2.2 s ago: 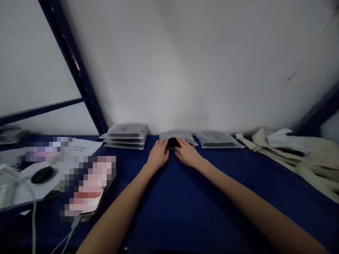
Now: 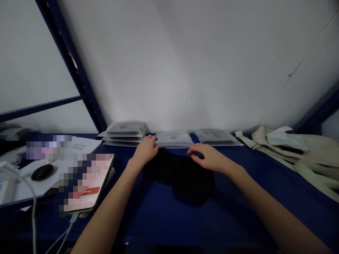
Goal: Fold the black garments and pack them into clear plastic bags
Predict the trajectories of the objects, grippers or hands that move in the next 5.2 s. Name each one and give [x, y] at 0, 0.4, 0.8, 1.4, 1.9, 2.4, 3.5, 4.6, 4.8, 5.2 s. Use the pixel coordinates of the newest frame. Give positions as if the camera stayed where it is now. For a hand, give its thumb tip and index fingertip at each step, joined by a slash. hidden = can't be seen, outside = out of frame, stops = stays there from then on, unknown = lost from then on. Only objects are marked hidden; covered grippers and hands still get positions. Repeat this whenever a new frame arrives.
black garment: [180, 174] [179, 174] [182, 163] [181, 163] [183, 176] [178, 190] [177, 197] [178, 202] [178, 204] [178, 176]
left hand: [155, 145]/[157, 142] [158, 155]/[161, 155] [155, 149]/[156, 149] [155, 143]/[155, 146] [149, 238]/[155, 226] [147, 201]/[144, 178] [149, 174]/[148, 163] unknown
right hand: [194, 157]/[188, 157] [194, 160]/[188, 160] [218, 145]/[219, 149] [212, 153]/[206, 152] [251, 174]/[244, 177] [228, 187]/[218, 174] [218, 197]/[213, 186] [228, 253]/[217, 236] [230, 249]/[221, 240] [211, 163]/[211, 165]

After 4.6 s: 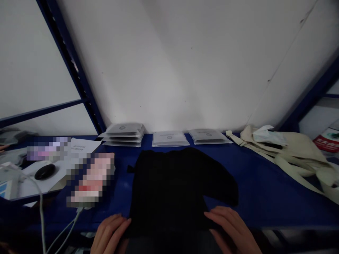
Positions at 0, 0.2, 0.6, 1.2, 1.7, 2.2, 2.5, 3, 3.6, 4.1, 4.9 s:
black garment: [172, 189] [172, 190] [172, 168] [177, 165] [178, 165] [178, 163] [177, 162] [170, 159] [159, 160] [160, 160] [169, 152]
right hand: [214, 229]/[204, 215] [216, 225]/[208, 218] [201, 156]/[201, 159] [209, 161]/[207, 163] [225, 179]/[222, 178] [220, 165]/[229, 170] [221, 164]/[228, 168] [206, 135]/[202, 140] [162, 168]/[161, 159] [165, 169]/[164, 161] [159, 177]/[157, 163]

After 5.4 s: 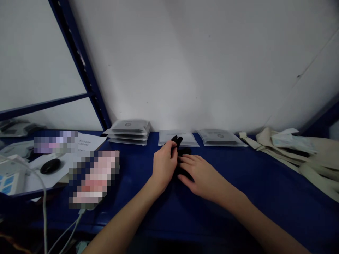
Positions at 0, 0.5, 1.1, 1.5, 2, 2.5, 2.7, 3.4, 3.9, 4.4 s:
black garment: [180, 159] [178, 157] [179, 166] [185, 170] [186, 170] [182, 163] [181, 161] [192, 142] [185, 144] [179, 152]
frosted plastic bag with logo: [180, 138] [180, 138] [180, 138] [180, 138] [180, 138] [180, 138] [180, 138] [172, 138] [166, 141] [173, 135]
left hand: [175, 150]/[178, 148] [188, 161]/[191, 159] [217, 210]/[228, 210] [178, 149]/[182, 151] [172, 159]/[169, 156] [172, 152]/[171, 149] [170, 152]/[169, 147] [169, 151]/[169, 150] [166, 152]/[170, 149] [166, 153]/[173, 147]

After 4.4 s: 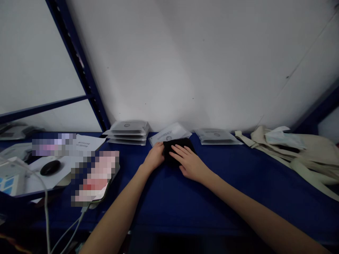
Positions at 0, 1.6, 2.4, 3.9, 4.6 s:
frosted plastic bag with logo: [171, 134] [165, 134] [166, 139] [172, 144] [172, 144]
left hand: [164, 152]/[171, 146] [165, 148]/[172, 143] [160, 147]/[162, 146] [170, 153]/[168, 152] [163, 150]/[165, 151]

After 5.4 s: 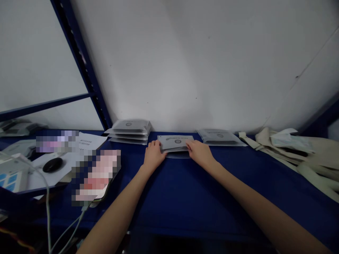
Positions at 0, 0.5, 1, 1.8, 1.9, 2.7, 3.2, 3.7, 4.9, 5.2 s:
frosted plastic bag with logo: [176, 144] [177, 145] [179, 145] [178, 143] [177, 143] [177, 141] [179, 143] [177, 146] [176, 141] [173, 135]
left hand: [165, 152]/[162, 146] [162, 149]/[158, 158] [160, 149]/[157, 154] [160, 148]/[157, 150] [160, 148]/[157, 150] [158, 148]/[155, 149] [159, 148]/[158, 151] [157, 150]/[156, 152] [158, 143]/[159, 145] [152, 141]/[154, 141]
right hand: [190, 147]/[187, 148] [185, 153]/[185, 151] [160, 157]/[159, 164] [160, 148]/[162, 151] [160, 148]/[162, 150] [199, 146]/[202, 148] [198, 148]/[199, 150] [199, 154]/[198, 157] [195, 147]/[193, 145] [193, 141]/[194, 140]

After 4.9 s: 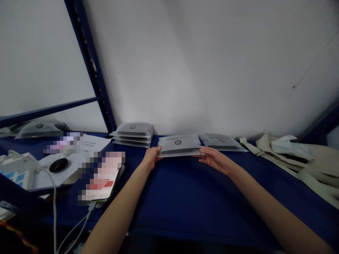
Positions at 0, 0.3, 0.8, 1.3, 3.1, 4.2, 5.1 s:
frosted plastic bag with logo: [180, 145] [177, 139] [153, 114] [135, 123] stops
frosted plastic bag with dark garment: [221, 143] [221, 143] [221, 143] [221, 143] [196, 143] [195, 142] [188, 143]
left hand: [161, 146]/[162, 148] [156, 144]/[158, 144] [162, 147]/[165, 149] [165, 148]/[167, 150] [182, 160]/[184, 162] unknown
right hand: [198, 151]/[196, 149] [196, 145]/[197, 144] [169, 120]/[174, 120] [148, 128]/[144, 129] [216, 150]/[215, 152] [211, 148]/[216, 152] [204, 147]/[205, 151]

